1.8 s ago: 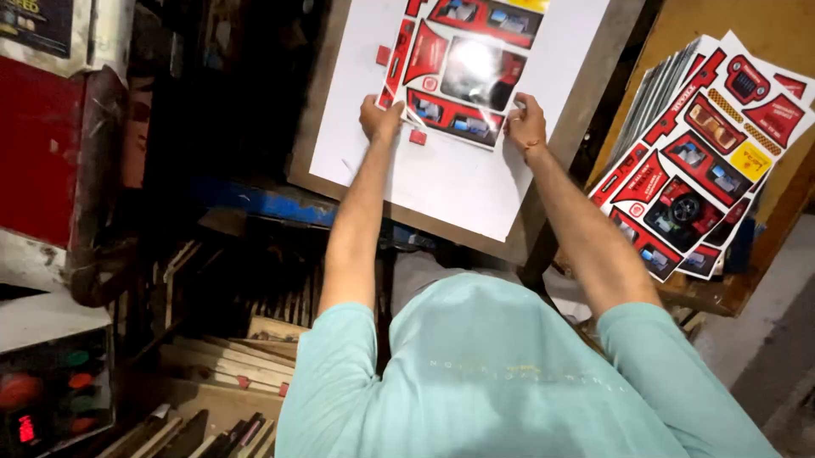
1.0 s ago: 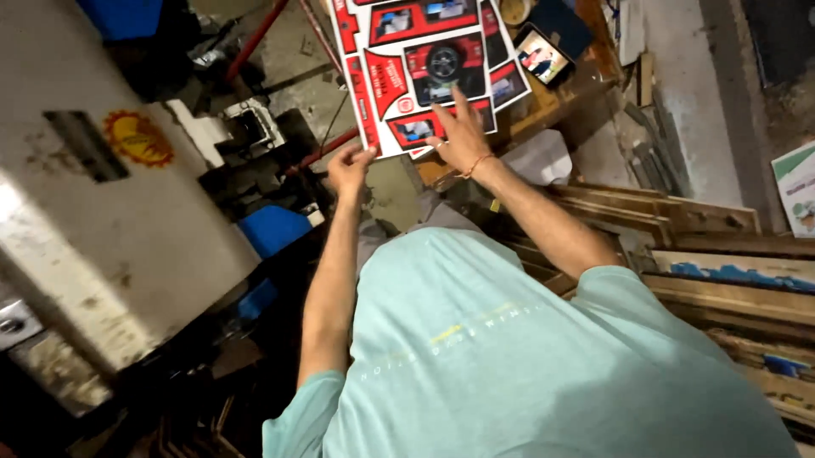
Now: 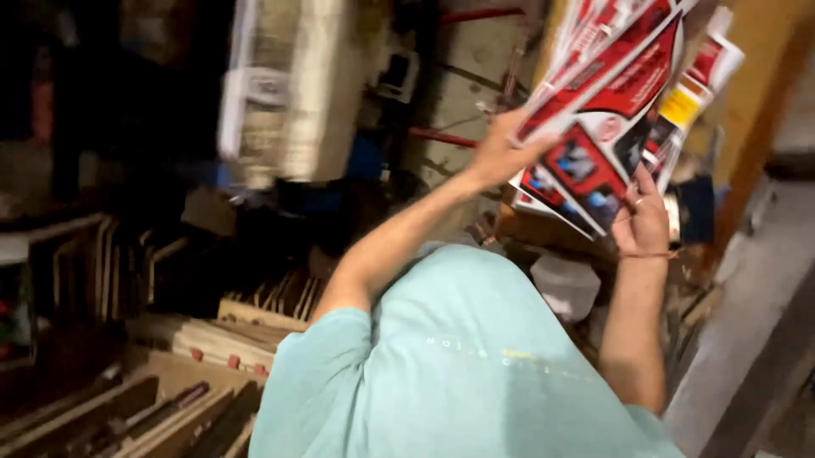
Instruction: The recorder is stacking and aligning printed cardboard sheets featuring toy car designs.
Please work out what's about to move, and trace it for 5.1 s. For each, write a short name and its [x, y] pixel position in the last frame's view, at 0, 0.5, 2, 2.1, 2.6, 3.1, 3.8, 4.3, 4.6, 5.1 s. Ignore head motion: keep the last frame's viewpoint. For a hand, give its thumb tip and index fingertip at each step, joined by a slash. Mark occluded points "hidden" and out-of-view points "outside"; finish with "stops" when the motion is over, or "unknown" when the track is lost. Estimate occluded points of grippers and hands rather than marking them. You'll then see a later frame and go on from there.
red toy car printed sheet: [611, 102] [358, 1] hidden hidden outside hidden hidden hidden hidden hidden
red toy car printed sheet: hidden [607, 64] [588, 92] [573, 85] [403, 20] outside hidden hidden hidden [210, 19]
red toy car printed sheet: hidden hidden hidden hidden [650, 99] [650, 99] [607, 125] [586, 109] [574, 106] [360, 22]
left hand: [555, 139]/[554, 105] [319, 59]/[299, 58] [494, 137]/[492, 130] [504, 123]/[503, 114] [338, 84]/[332, 66] [309, 66]/[296, 67] [342, 118]/[340, 113] [540, 190]/[538, 172] [543, 155]/[535, 144] [288, 94]/[288, 85]
right hand: [622, 186]/[628, 153] [419, 51]/[423, 29] [551, 186]/[572, 168] [557, 178]/[580, 161] [467, 108]/[474, 77] [419, 59]/[421, 36] [509, 179]/[531, 181] [549, 178]/[551, 179] [589, 196]/[603, 184] [424, 109]/[433, 76]

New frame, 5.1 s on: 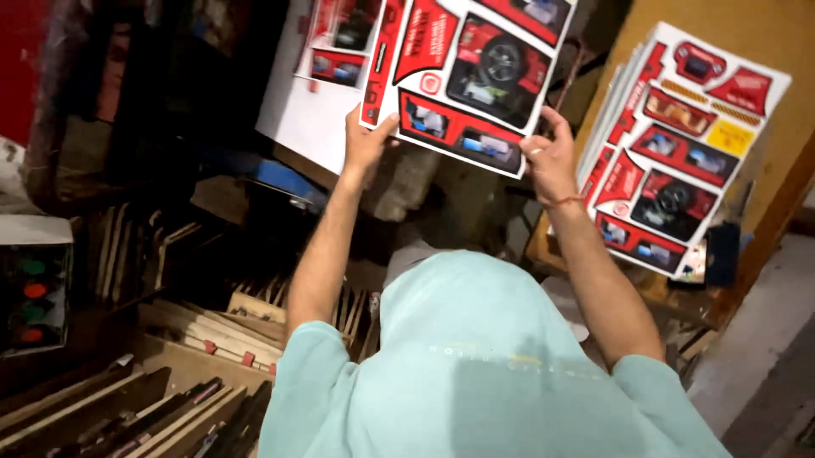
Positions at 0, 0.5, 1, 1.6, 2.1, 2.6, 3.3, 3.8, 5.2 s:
red toy car printed sheet: [478, 53] [432, 21] outside hidden hidden hidden hidden hidden hidden
red toy car printed sheet: [681, 155] [681, 155] [685, 169] [658, 159] [626, 146] [432, 23] [409, 3] hidden hidden
red toy car printed sheet: hidden hidden hidden hidden [683, 160] [683, 160] [683, 160] [652, 163] [413, 22]
left hand: [397, 113]/[396, 104] [376, 72]/[362, 73] [347, 115]/[335, 102] [595, 248]/[598, 239] [615, 190]/[622, 171] [362, 84]/[355, 81] [343, 98]/[332, 92] [512, 173]/[510, 163] [351, 79]/[341, 79]
right hand: [523, 143]/[535, 113] [485, 91]/[486, 72] [595, 181]/[611, 184] [598, 217]/[604, 216] [627, 235]/[626, 209] [472, 102]/[487, 77] [538, 131]/[546, 117] [562, 214]/[569, 216] [449, 93]/[462, 75]

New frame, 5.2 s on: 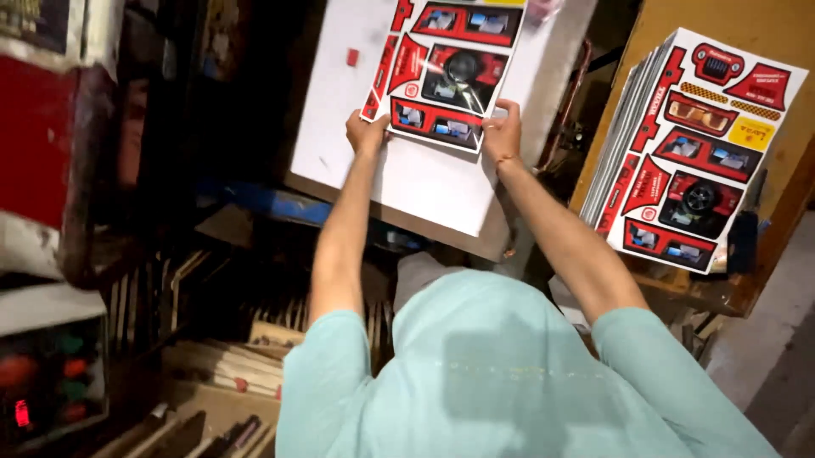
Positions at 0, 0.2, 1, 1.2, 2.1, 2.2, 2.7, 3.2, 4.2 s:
red toy car printed sheet: [448, 57] [452, 58] hidden hidden hidden [360, 53] hidden hidden hidden
red toy car printed sheet: [700, 153] [700, 153] [695, 183] [703, 180] [581, 103] [520, 82] [423, 45] outside hidden
red toy car printed sheet: hidden hidden hidden hidden [680, 159] [680, 159] [680, 159] [700, 174] [657, 178]
left hand: [388, 114]/[378, 114] [394, 113]/[383, 114] [491, 174]/[485, 162] [579, 241]/[585, 226] [492, 152]/[493, 130] [436, 132]/[432, 114] [370, 101]/[360, 101] [352, 130]/[338, 117] [642, 223]/[636, 213]
right hand: [484, 122]/[496, 103] [497, 124]/[498, 101] [588, 230]/[600, 232] [594, 228]/[598, 231] [598, 192]/[600, 159] [559, 166]/[566, 135] [474, 117]/[479, 91] [603, 186]/[617, 190] [661, 255]/[660, 235]

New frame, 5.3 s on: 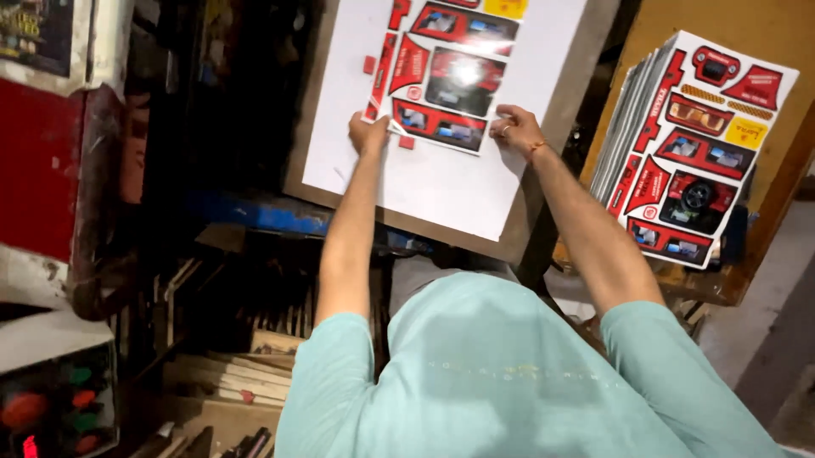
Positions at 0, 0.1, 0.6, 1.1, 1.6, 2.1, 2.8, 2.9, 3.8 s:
red toy car printed sheet: [700, 153] [700, 153] [707, 168] [738, 172] [733, 154] [464, 67] [509, 24] [509, 24] hidden
red toy car printed sheet: hidden hidden hidden hidden [722, 167] [722, 167] [722, 167] [738, 173] [693, 143]
left hand: [385, 115]/[371, 114] [372, 125]/[365, 123] [477, 171]/[470, 161] [629, 223]/[620, 206] [603, 187]/[606, 161] [392, 126]/[383, 121] [384, 138]/[369, 129] [412, 161]/[398, 145] [651, 196]/[643, 179]
right hand: [500, 125]/[500, 106] [510, 131]/[509, 111] [599, 223]/[613, 214] [645, 225]/[646, 217] [639, 215]/[629, 185] [497, 131]/[505, 111] [625, 179]/[629, 177] [624, 211]/[644, 216] [668, 223]/[678, 213]

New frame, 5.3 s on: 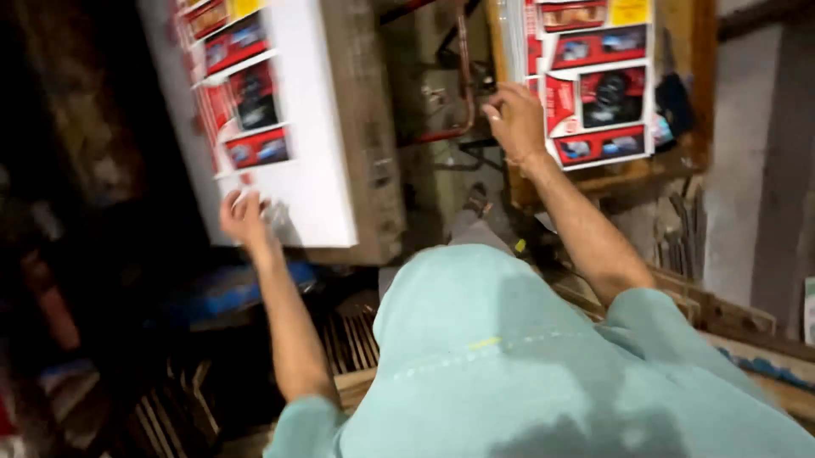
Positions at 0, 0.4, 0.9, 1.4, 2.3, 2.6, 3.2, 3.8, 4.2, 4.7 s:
red toy car printed sheet: [592, 61] [597, 74] [602, 79] [424, 97] [217, 84] [217, 84] hidden hidden hidden hidden
red toy car printed sheet: hidden hidden hidden [577, 64] [577, 64] [591, 73] [576, 74] [477, 87] [282, 82] [303, 73]
left hand: [255, 194]/[240, 191] [410, 162]/[399, 151] [542, 152]/[533, 138] [382, 157]/[367, 134] [259, 173]/[247, 173] [268, 202]/[253, 197] [539, 167]/[532, 158] [446, 156]/[440, 141] [259, 164]/[251, 164] [279, 154]/[276, 158]
right hand: [487, 113]/[495, 103] [520, 159]/[534, 157] [595, 150]/[613, 133] [504, 140]/[490, 109] [387, 111]/[380, 96] [513, 161]/[539, 155] [536, 152]/[538, 143] [529, 156]/[512, 135] [360, 123]/[359, 99] [389, 113]/[379, 104]

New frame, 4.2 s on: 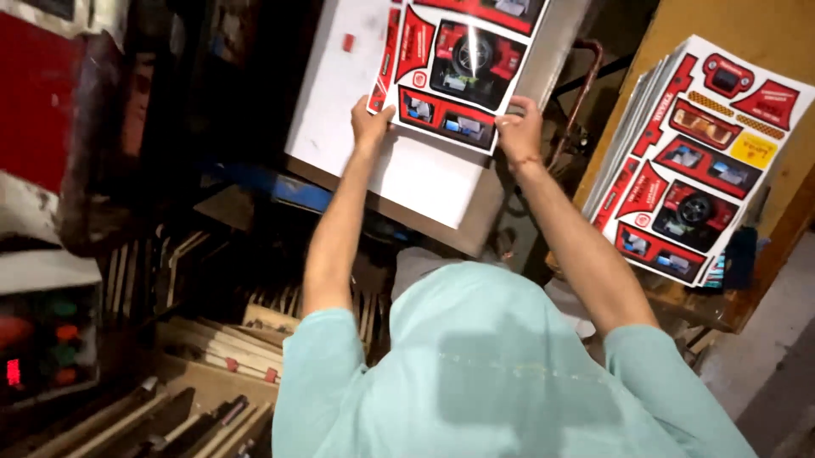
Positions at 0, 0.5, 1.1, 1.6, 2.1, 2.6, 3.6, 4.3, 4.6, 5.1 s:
red toy car printed sheet: [700, 165] [700, 165] [681, 180] [670, 156] [568, 99] [439, 41] hidden hidden hidden hidden
red toy car printed sheet: hidden hidden hidden hidden [682, 157] [682, 157] [667, 174] [664, 153] [560, 88] [446, 39]
left hand: [394, 105]/[387, 101] [397, 108]/[391, 110] [528, 188]/[526, 176] [629, 205]/[622, 188] [503, 143]/[503, 123] [375, 95]/[366, 93] [510, 167]/[505, 156] [631, 194]/[633, 178] [498, 133]/[495, 112] [382, 87]/[372, 86]
right hand: [498, 120]/[509, 99] [527, 126]/[522, 113] [575, 221]/[601, 224] [660, 237]/[681, 231] [602, 191]/[600, 162] [477, 108]/[486, 92] [576, 217]/[584, 221] [645, 230]/[652, 214] [594, 188]/[593, 160] [482, 109]/[493, 89]

